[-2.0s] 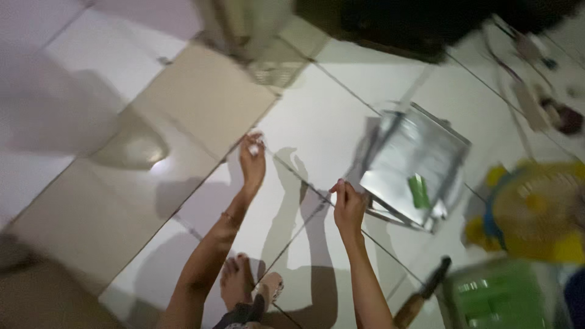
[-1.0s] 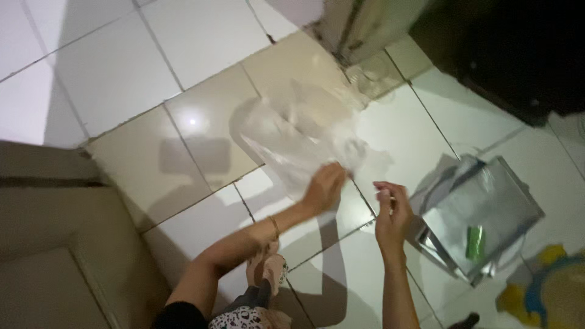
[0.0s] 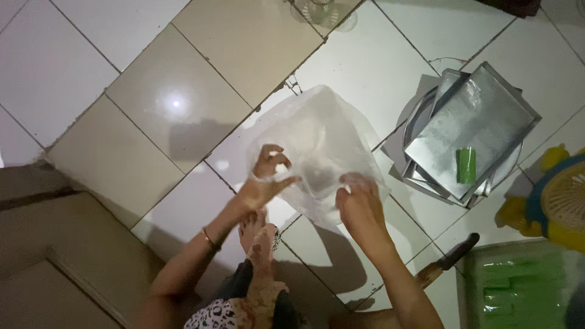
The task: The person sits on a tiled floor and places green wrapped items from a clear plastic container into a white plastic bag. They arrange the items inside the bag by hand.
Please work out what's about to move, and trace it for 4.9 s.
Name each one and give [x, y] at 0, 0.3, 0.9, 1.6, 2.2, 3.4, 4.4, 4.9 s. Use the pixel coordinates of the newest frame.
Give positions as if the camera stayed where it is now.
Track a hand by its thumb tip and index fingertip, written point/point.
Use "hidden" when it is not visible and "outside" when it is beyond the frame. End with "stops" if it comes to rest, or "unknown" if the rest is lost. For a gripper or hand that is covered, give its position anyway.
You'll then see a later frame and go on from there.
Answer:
white plastic bag: [315, 154] [314, 154] [339, 136] [332, 125] [316, 135] [304, 139] [310, 138] [341, 128]
small clear plastic tub: [315, 148] [317, 151] [336, 138] [331, 127] [315, 132] [304, 136] [310, 138] [341, 128]
left hand: [298, 181]/[287, 163] [285, 159]/[288, 139] [350, 96]/[336, 78] [366, 77]/[350, 69] [285, 74]/[291, 74] [257, 145]/[263, 134] [251, 141]/[242, 116] [232, 125]/[227, 107]
right hand: [342, 197]/[344, 200] [328, 213]/[332, 178] [371, 180]/[392, 147] [355, 166]/[368, 142] [340, 181]/[356, 171] [315, 193]/[319, 196] [365, 154]/[354, 151] [393, 158]/[396, 154]

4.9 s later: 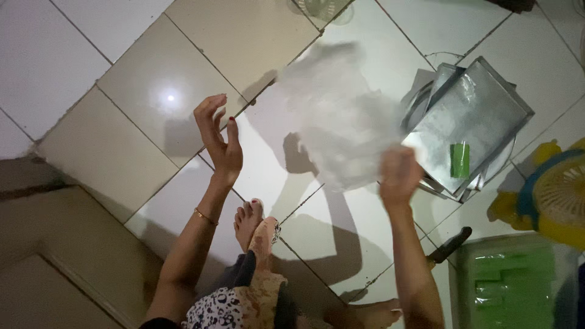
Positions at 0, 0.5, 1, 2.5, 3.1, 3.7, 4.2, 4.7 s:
white plastic bag: [340, 123] [335, 172] [340, 180] [416, 253] [421, 252] [405, 242] stops
small clear plastic tub: [340, 123] [338, 166] [340, 178] [420, 250] [425, 248] [409, 237] stops
pair of green wrapped rolls: hidden hidden hidden outside outside [524, 310] [421, 224] [439, 234]
left hand: [230, 120]/[226, 100] [303, 166]/[290, 139] [297, 173]/[305, 142] [383, 227]/[408, 206] [385, 226]/[416, 202] [365, 220]/[390, 195] [360, 224]/[375, 193] [367, 222]/[375, 190]
right hand: [392, 154]/[395, 150] [349, 207]/[348, 202] [466, 201]/[442, 197] [476, 289]/[488, 298] [472, 287]/[476, 293] [428, 260]/[433, 246] [382, 206]/[392, 202] [393, 215]/[402, 205]

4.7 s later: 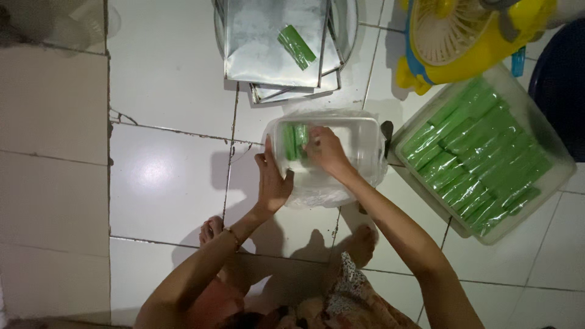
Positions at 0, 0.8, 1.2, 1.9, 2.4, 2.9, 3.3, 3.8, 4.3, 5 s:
white plastic bag: [324, 163] [320, 158] [319, 159] [318, 162] [314, 159] [321, 178] [315, 183] [303, 185] stops
small clear plastic tub: [326, 154] [322, 153] [321, 153] [319, 156] [315, 155] [321, 174] [316, 181] [305, 183] stops
pair of green wrapped rolls: [295, 142] [278, 162] stops
left hand: [286, 169]/[266, 138] [286, 139]/[275, 136] [282, 137]/[269, 138] [271, 136]/[268, 127] [265, 137]/[261, 127] [279, 152]/[280, 135] [286, 156]/[288, 139] stops
right hand: [304, 144]/[307, 129] [371, 132]/[367, 132] [374, 131]/[377, 134] [377, 135]/[376, 134] [368, 142]/[359, 136] [342, 139]/[330, 139] [334, 144]/[331, 129] [326, 150]/[321, 146] [326, 152]/[318, 144] [324, 147]/[315, 136]

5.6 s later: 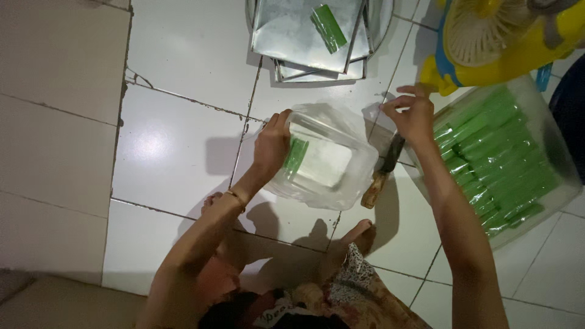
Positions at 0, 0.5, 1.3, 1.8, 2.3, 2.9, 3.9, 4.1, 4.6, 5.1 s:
white plastic bag: [320, 160] [325, 158] [335, 144] [346, 140] [355, 140] [360, 143] [355, 142] stops
small clear plastic tub: [322, 158] [325, 156] [329, 138] [342, 135] [348, 136] stops
green wrapped roll: hidden hidden hidden [455, 140] [375, 133] [336, 137] [347, 137] stops
pair of green wrapped rolls: hidden hidden hidden hidden hidden hidden hidden [425, 157] [438, 161] [362, 128]
left hand: [287, 129]/[290, 111] [283, 130]/[286, 112] [287, 121]/[273, 98] [304, 114]/[286, 94] [306, 119]/[298, 95] [308, 125]/[304, 100] [353, 144]/[362, 128] [342, 127]/[352, 114] [317, 114]/[326, 96] [324, 120]/[339, 118]
right hand: [384, 107]/[388, 103] [380, 142]/[379, 142] [480, 146]/[483, 146] [454, 129]/[460, 140] [375, 139]/[377, 119] [331, 138]/[353, 119] [455, 142]/[451, 146] [424, 143]/[425, 153] [443, 143]/[449, 151] [355, 132]/[369, 116]

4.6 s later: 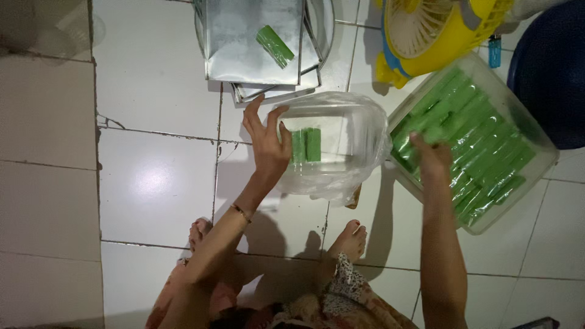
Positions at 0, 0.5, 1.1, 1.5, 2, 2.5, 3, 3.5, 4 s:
pair of green wrapped rolls: [411, 151] [333, 131] [334, 142] stops
green wrapped roll: hidden hidden hidden hidden [420, 116] [427, 120] [439, 116] [338, 133] [303, 123]
left hand: [281, 126]/[285, 108] [290, 131]/[304, 126] [317, 142]/[331, 124] [317, 140]/[331, 123] [310, 146]/[332, 136] [302, 139]/[315, 128] [299, 140]/[315, 129] [303, 141]/[316, 129] [267, 121]/[282, 103]
right hand: [413, 133]/[422, 139] [326, 135]/[339, 118] [341, 152]/[343, 150] [429, 116]/[420, 114] [418, 99]/[429, 101] [425, 103]/[439, 103] [437, 101]/[452, 106] [350, 143]/[353, 132] [323, 131]/[316, 111]

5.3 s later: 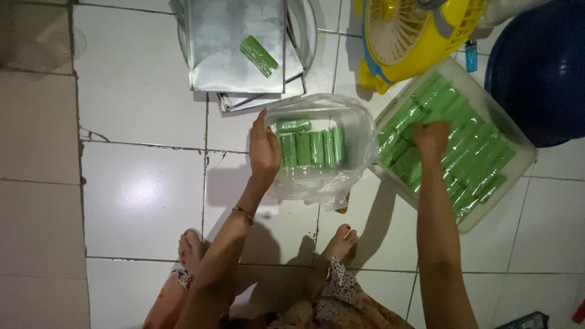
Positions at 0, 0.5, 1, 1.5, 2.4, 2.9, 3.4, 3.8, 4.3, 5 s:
green wrapped roll: [420, 131] [340, 129] [322, 124] [328, 123] stops
green wrapped roll: hidden hidden hidden hidden hidden [441, 125] [318, 139] [294, 152] stops
left hand: [269, 131]/[264, 110] [271, 130]/[268, 110] [270, 131]/[266, 112] [270, 131]/[267, 111] [268, 131]/[266, 110] [268, 130]/[265, 110] [270, 131]/[268, 109] [284, 136]/[267, 108] [286, 146]/[265, 103] [287, 144]/[268, 101]
right hand: [416, 122]/[425, 133] [340, 142]/[336, 129] [321, 141]/[314, 122] [326, 130]/[323, 116] [398, 120]/[395, 117] [427, 138]/[445, 128] [319, 155]/[319, 127] [292, 153]/[289, 150] [403, 130]/[406, 122] [387, 141]/[400, 121]

